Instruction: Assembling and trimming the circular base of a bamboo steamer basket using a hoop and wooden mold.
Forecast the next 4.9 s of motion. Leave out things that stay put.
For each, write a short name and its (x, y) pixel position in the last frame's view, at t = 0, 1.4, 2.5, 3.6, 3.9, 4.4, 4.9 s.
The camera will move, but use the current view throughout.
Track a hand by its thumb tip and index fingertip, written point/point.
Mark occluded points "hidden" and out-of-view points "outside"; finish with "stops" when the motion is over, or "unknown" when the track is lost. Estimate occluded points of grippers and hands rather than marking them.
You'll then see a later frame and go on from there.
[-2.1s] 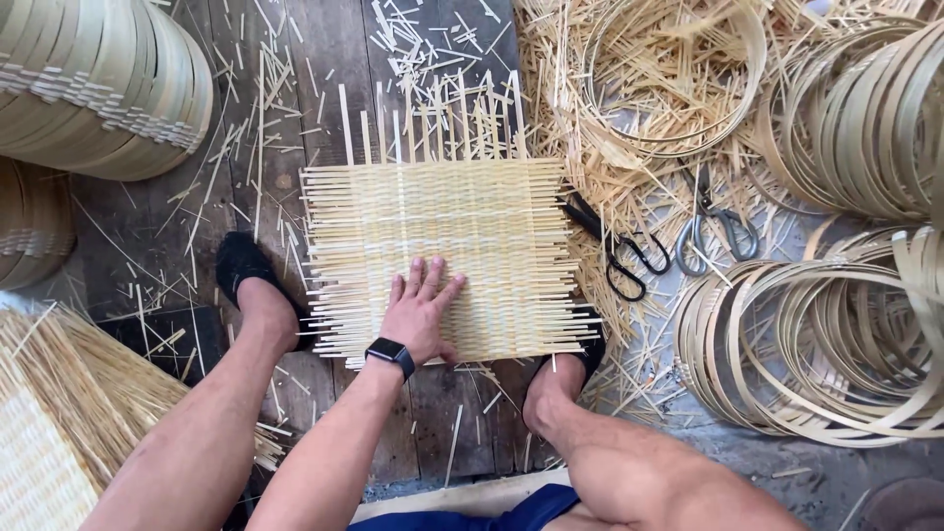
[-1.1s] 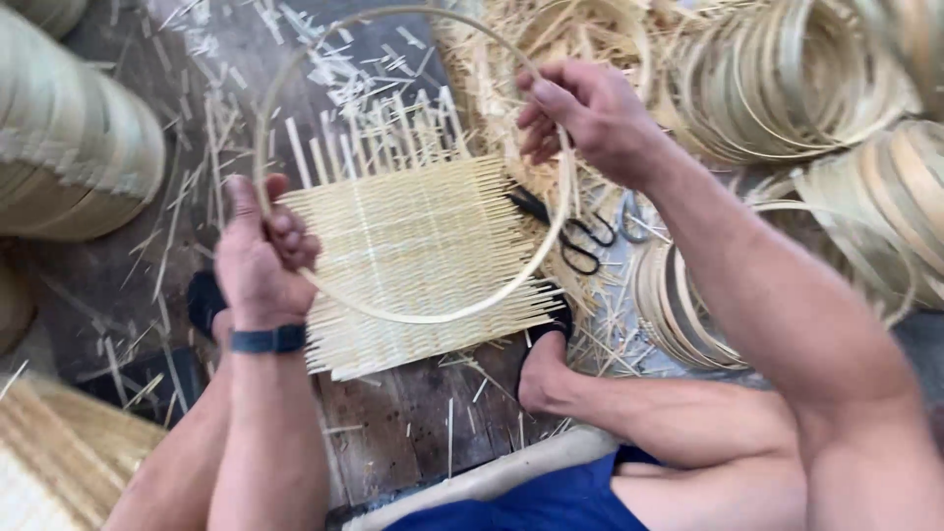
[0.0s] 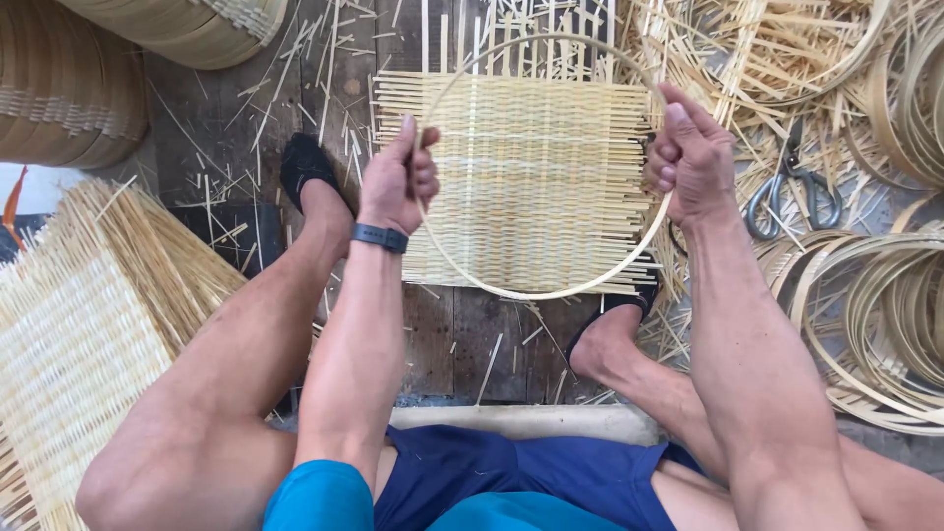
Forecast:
woven bamboo mat: (524, 184) (524, 184) (524, 184) (538, 160) (533, 159) (529, 176) (531, 163)
thin bamboo hoop: (543, 165) (521, 181) (521, 190) (536, 186) (529, 185) (525, 193) (529, 165)
left hand: (403, 121)/(429, 146) (428, 192)/(420, 186) (431, 190)/(423, 183) (536, 58)/(521, 78) (534, 57)/(513, 81) (476, 78)/(464, 102) (432, 127)/(424, 122)
right hand: (668, 112)/(658, 93) (615, 174)/(625, 167) (617, 178)/(626, 170) (553, 58)/(550, 63) (591, 56)/(597, 79) (596, 73)/(591, 121) (746, 51)/(751, 86)

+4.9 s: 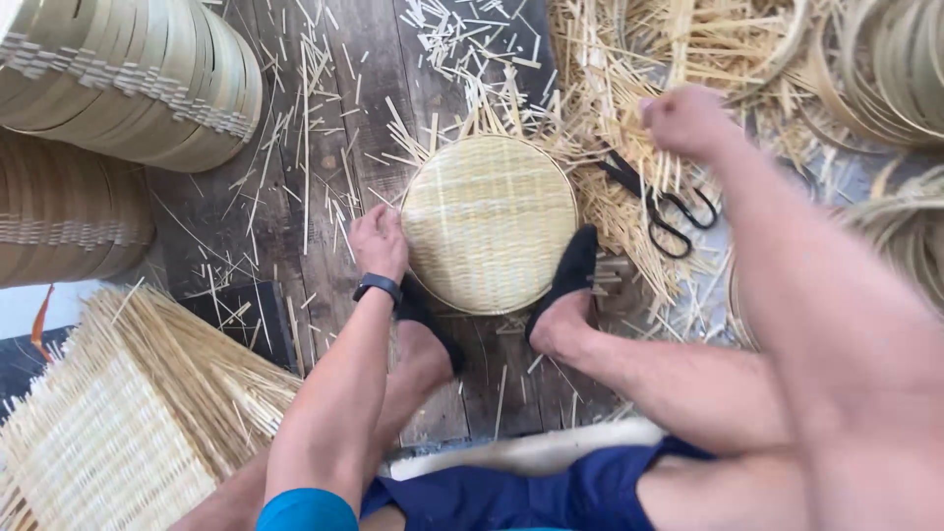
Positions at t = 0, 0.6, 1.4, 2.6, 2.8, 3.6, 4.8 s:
woven bamboo mat: (488, 224) (472, 241) (464, 258) (455, 233) (455, 229) (473, 220) (484, 211)
thin bamboo hoop: (488, 224) (472, 241) (466, 256) (456, 231) (456, 227) (475, 219) (484, 210)
round wooden mold with two handles: hidden hidden (466, 253) (457, 229) (456, 225) (475, 216) (484, 209)
large black scissors: (649, 199) (649, 199) (649, 199) (649, 199) (649, 199) (649, 199) (597, 187)
small bundle of bamboo hoops: (715, 27) (715, 27) (715, 27) outside outside hidden hidden
left hand: (389, 209)/(381, 205) (372, 227)/(380, 233) (369, 252)/(378, 244) (367, 228)/(373, 220) (371, 227)/(377, 218) (362, 203)/(346, 183) (533, 201)/(460, 162)
right hand: (654, 105)/(667, 132) (552, 224)/(562, 230) (700, 144)/(700, 145) unknown

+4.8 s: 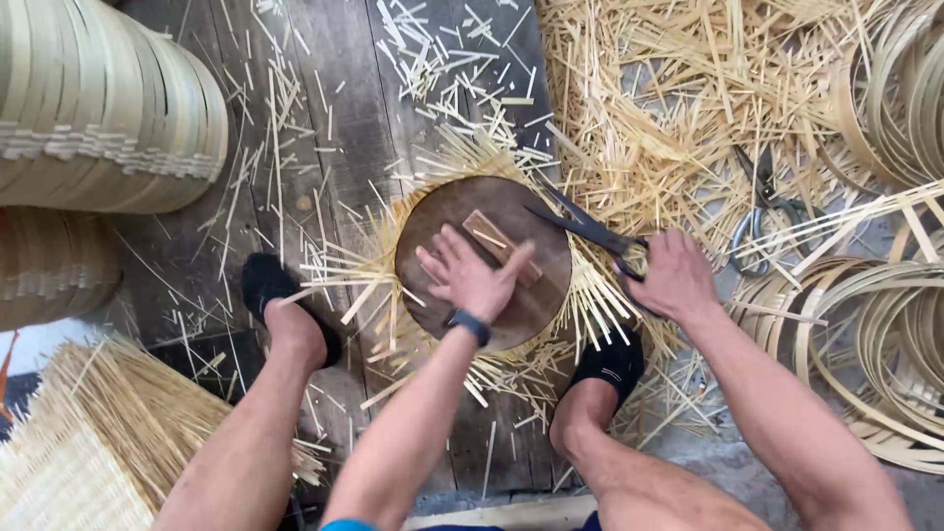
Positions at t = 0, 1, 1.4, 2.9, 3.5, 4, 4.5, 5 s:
round wooden mold with two handles: (484, 263) (490, 273) (488, 277) (485, 275) (480, 279) (486, 279) (478, 280) (474, 279)
large black scissors: (608, 240) (610, 234) (623, 237) (608, 232) (611, 232) (610, 230) (596, 228) (600, 223)
left hand: (533, 265)/(455, 222) (533, 304)/(499, 228) (517, 324)/(518, 242) (500, 343)/(472, 237) (529, 259)/(444, 228) (537, 293)/(466, 230) (522, 316)/(485, 233) (510, 323)/(493, 240)
right hand: (614, 268)/(651, 251) (616, 252)/(644, 235) (639, 249)/(661, 244) (624, 248)/(641, 238) (624, 240)/(634, 235) (632, 233)/(643, 236) (618, 239)/(640, 243) (620, 228)/(643, 233)

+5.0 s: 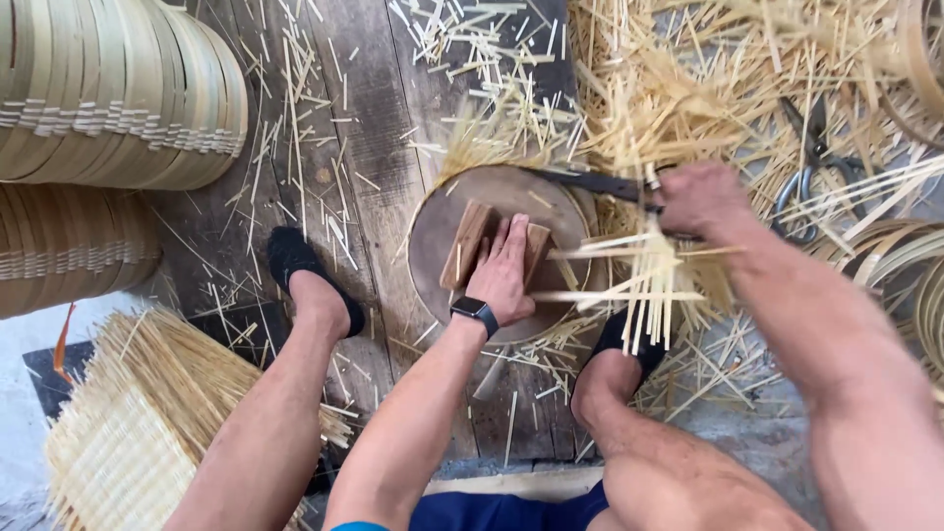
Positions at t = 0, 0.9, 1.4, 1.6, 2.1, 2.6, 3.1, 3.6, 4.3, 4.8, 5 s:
woven bamboo mat: (499, 254) (496, 249) (498, 242) (497, 247) (510, 249) (510, 257) (505, 262) (500, 267) stops
thin bamboo hoop: (499, 254) (496, 249) (498, 242) (497, 247) (510, 249) (510, 257) (505, 262) (500, 267) stops
round wooden mold with two handles: (499, 254) (496, 249) (498, 242) (497, 247) (510, 249) (510, 257) (505, 262) (500, 267) stops
large black scissors: (627, 189) (736, 198) (758, 168) (769, 154) (620, 217) (621, 204) (617, 206) (638, 188) (680, 155) (694, 162) (694, 162)
small clump of bamboo offcuts: hidden hidden hidden hidden hidden hidden hidden hidden (510, 242) (551, 214) (525, 203)
left hand: (535, 297)/(516, 213) (533, 281)/(521, 215) (539, 278)/(523, 212) (535, 276)/(521, 213) (539, 284)/(534, 230) (520, 299)/(538, 251) (505, 314)/(538, 270) (502, 320)/(533, 291) (507, 278)/(505, 257) (482, 151)/(480, 149) (478, 162)/(474, 172)
right hand: (651, 195)/(676, 199) (795, 203)/(800, 186) unknown

